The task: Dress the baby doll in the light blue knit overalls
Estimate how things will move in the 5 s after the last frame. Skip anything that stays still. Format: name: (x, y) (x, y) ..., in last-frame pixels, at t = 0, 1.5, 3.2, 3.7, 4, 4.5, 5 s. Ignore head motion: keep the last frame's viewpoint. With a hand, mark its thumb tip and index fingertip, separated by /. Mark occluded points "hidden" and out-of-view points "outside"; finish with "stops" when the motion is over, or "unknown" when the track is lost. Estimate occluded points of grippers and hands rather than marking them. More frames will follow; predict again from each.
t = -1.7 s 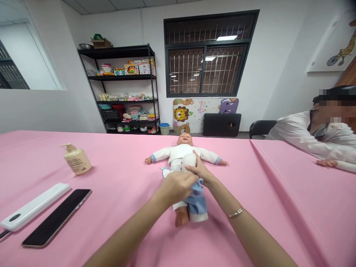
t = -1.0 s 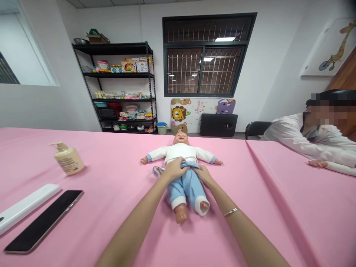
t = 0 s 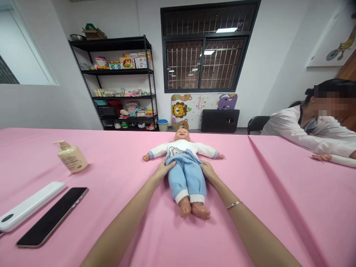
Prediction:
baby doll in white top: (183, 162) (180, 177) (182, 184) (183, 180) stops
light blue knit overalls: (185, 175) (182, 198) (187, 204) (187, 198) stops
left hand: (175, 161)/(173, 157) (168, 168)/(171, 171) (164, 185)/(161, 186) (168, 167)/(169, 167) (157, 170)/(158, 170) (171, 174)/(171, 171) (165, 176)/(166, 177)
right hand: (197, 163)/(195, 164) (190, 176)/(189, 173) (203, 166)/(198, 165) (199, 168)/(195, 165) (200, 168)/(197, 171) (205, 169)/(198, 162) (198, 173)/(196, 174)

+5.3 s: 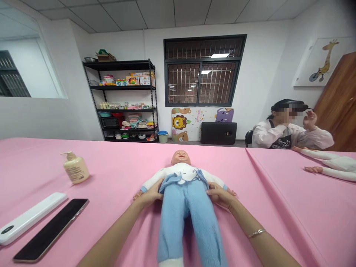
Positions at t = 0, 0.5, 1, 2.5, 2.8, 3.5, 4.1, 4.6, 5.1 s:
baby doll in white top: (184, 189) (187, 192) (186, 192) (185, 194) (185, 196) (185, 198) (184, 196) (184, 195) (181, 195)
light blue knit overalls: (187, 208) (191, 211) (189, 213) (189, 217) (188, 219) (190, 219) (189, 217) (187, 216) (185, 215)
left hand: (164, 199)/(171, 178) (168, 194)/(172, 196) (162, 178)/(160, 177) (172, 185)/(170, 177) (173, 187)/(173, 177) (171, 185)/(172, 175) (169, 190)/(172, 186) (172, 199)/(172, 198) (137, 174)/(136, 178)
right hand: (206, 193)/(199, 188) (209, 187)/(212, 188) (205, 177)/(206, 175) (143, 193)/(141, 185) (146, 174)/(142, 163) (175, 184)/(174, 174) (175, 177)/(179, 179) (163, 168)/(165, 165) (171, 166)/(170, 166)

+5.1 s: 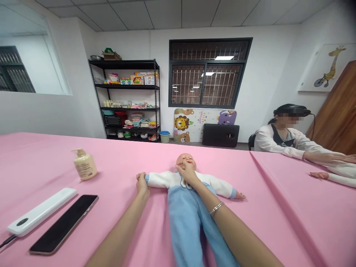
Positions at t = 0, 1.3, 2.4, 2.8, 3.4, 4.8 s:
left hand: (146, 172)/(144, 176) (175, 184)/(171, 190) (191, 167)/(192, 162) (214, 190)/(216, 191) (207, 183)/(212, 174) (207, 184)/(211, 177)
right hand: (178, 166)/(177, 165) (212, 181)/(211, 180) (212, 188)/(210, 194) (217, 181)/(216, 189) (230, 186)/(231, 178) (213, 177)/(209, 178)

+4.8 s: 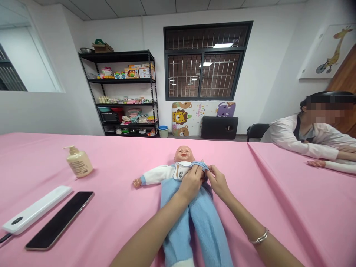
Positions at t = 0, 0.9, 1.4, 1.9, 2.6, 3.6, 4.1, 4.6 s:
light blue knit overalls: (191, 208) (191, 207) (190, 206) (189, 205) (189, 205) (189, 203) (191, 201) (190, 200)
left hand: (202, 178)/(205, 170) (208, 189)/(212, 182) (207, 179)/(204, 167) (178, 164)/(173, 157) (172, 174)/(167, 182) (169, 182)/(173, 178) unknown
right hand: (207, 170)/(204, 171) (201, 161)/(203, 166) unknown

